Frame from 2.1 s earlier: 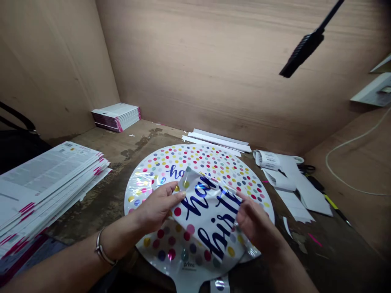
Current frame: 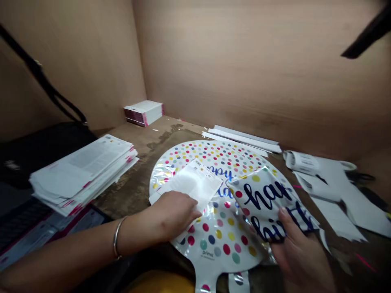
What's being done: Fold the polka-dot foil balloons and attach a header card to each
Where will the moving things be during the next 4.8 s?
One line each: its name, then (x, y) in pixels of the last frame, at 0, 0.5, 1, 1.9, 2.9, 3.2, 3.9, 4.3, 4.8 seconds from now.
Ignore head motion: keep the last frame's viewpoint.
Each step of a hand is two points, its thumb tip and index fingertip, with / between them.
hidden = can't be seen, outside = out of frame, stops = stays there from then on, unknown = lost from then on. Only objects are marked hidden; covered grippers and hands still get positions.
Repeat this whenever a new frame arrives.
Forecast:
folded polka-dot foil balloon: (270, 205) (272, 218) (299, 228) (263, 215) (250, 228) hidden hidden hidden hidden
white printed card sleeve: (189, 189) (212, 200) (222, 213) (221, 211) (226, 217) (220, 209) (226, 204) (225, 201) (224, 201)
left hand: (191, 204)/(191, 202) (203, 211)/(217, 200) (204, 241)/(230, 204) (215, 235)/(232, 191) (217, 248)/(241, 199) (209, 229)/(233, 219) (209, 222)/(215, 211) (209, 218)/(214, 209) (208, 218)/(214, 210)
right hand: (279, 211)/(285, 203) (279, 218)/(285, 210) (302, 228)/(301, 217) (271, 213)/(267, 203) (240, 224)/(240, 229) (252, 227)/(241, 211) (223, 222)/(220, 224) (220, 219)/(215, 222) (222, 223)/(216, 223)

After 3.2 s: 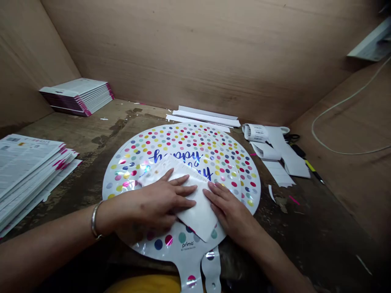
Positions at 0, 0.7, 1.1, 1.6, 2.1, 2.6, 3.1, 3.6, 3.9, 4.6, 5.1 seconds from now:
white printed card sleeve: (186, 195) (192, 188) (191, 185) (190, 186) (191, 187) (191, 187) (191, 189) (192, 189) (189, 188) (191, 181) (189, 176)
white adhesive backing strip: hidden hidden hidden hidden hidden hidden (207, 196) (279, 264) (290, 228) stops
left hand: (176, 220)/(198, 202) (176, 212)/(182, 198) (176, 208)/(181, 196) (175, 208)/(181, 197) (174, 207)/(181, 197) (175, 208)/(181, 198) (174, 208)/(180, 197) (173, 207)/(181, 196) (176, 222)/(180, 197) (182, 204)/(178, 207) (179, 199)/(172, 166)
right hand: (216, 203)/(207, 191) (190, 208)/(187, 210) (186, 206)/(182, 210) (189, 209)/(183, 211) (193, 208)/(187, 210) (189, 206)/(184, 208) (203, 200)/(197, 198) (268, 241)/(266, 240) (202, 227)/(199, 202) (202, 208)/(204, 215) (205, 194)/(213, 199)

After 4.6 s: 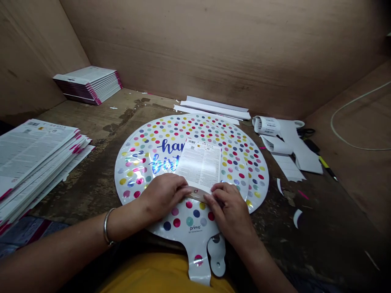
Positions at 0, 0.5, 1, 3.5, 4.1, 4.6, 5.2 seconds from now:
polka-dot happy birthday foil balloon: (172, 163) (172, 163) (172, 163) (172, 163) (187, 165) (186, 167) (189, 164)
left hand: (190, 190)/(185, 193) (187, 186)/(180, 154) (199, 187)/(196, 173) (150, 135)/(152, 134) (164, 230)/(174, 227) (184, 218)/(189, 218) (193, 175)/(189, 187)
right hand: (209, 195)/(211, 202) (213, 182)/(220, 187) (222, 197)/(220, 183) (194, 175)/(187, 180) (216, 211)/(207, 199) (215, 213)/(206, 200) (214, 203)/(214, 175)

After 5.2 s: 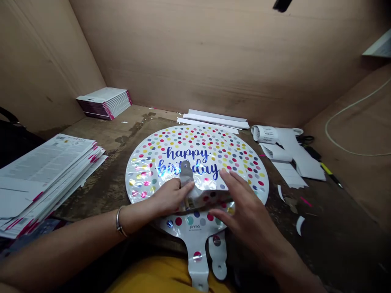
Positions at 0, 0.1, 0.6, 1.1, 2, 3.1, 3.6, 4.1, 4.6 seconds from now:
polka-dot happy birthday foil balloon: (189, 169) (188, 167) (203, 137) (200, 149) (194, 172) (195, 155) (195, 158) (190, 160) (190, 158)
left hand: (194, 181)/(191, 192) (199, 193)/(198, 195) (182, 187)/(181, 167) (175, 173)/(173, 149) (150, 182)/(156, 186) (152, 152)/(147, 156) (147, 154)/(143, 159) (201, 190)/(206, 173) (199, 191)/(204, 173)
right hand: (213, 206)/(213, 180) (201, 202)/(192, 189) (231, 113)/(230, 120) unknown

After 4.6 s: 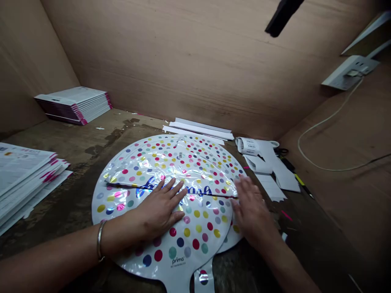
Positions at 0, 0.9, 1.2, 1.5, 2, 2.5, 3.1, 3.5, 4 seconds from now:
polka-dot happy birthday foil balloon: (176, 173) (174, 177) (188, 185) (185, 205) (171, 216) (172, 188) (169, 174) (168, 176) (173, 175)
left hand: (185, 213)/(191, 191) (182, 201)/(181, 192) (176, 196)/(178, 196) (161, 207)/(172, 204) (139, 224)/(148, 220) (134, 187)/(137, 187) (132, 188)/(135, 188) (127, 193)/(137, 184) (171, 193)/(172, 174)
right hand: (231, 201)/(232, 185) (225, 197)/(213, 186) (215, 233)/(201, 228) (212, 271)/(191, 224) (208, 215)/(196, 198) (202, 182)/(203, 191) (199, 176)/(203, 186) (198, 179)/(202, 186) (203, 175)/(203, 168)

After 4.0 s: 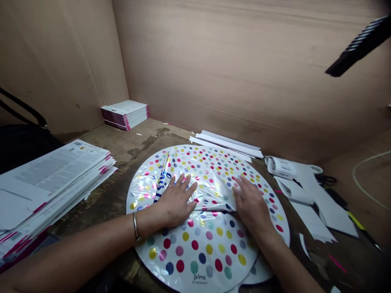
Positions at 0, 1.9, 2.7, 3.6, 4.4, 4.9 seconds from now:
polka-dot happy birthday foil balloon: (199, 186) (212, 167) (209, 215) (204, 199) (220, 203) (221, 205)
left hand: (197, 203)/(198, 184) (204, 153)/(202, 151) (173, 210)/(180, 212) (175, 193)/(179, 186) (205, 201)/(204, 182) (204, 203)/(204, 183)
right hand: (231, 191)/(229, 183) (235, 166)/(230, 155) (237, 240)/(224, 230) (227, 203)/(228, 209) (247, 207)/(250, 198) (216, 193)/(219, 190)

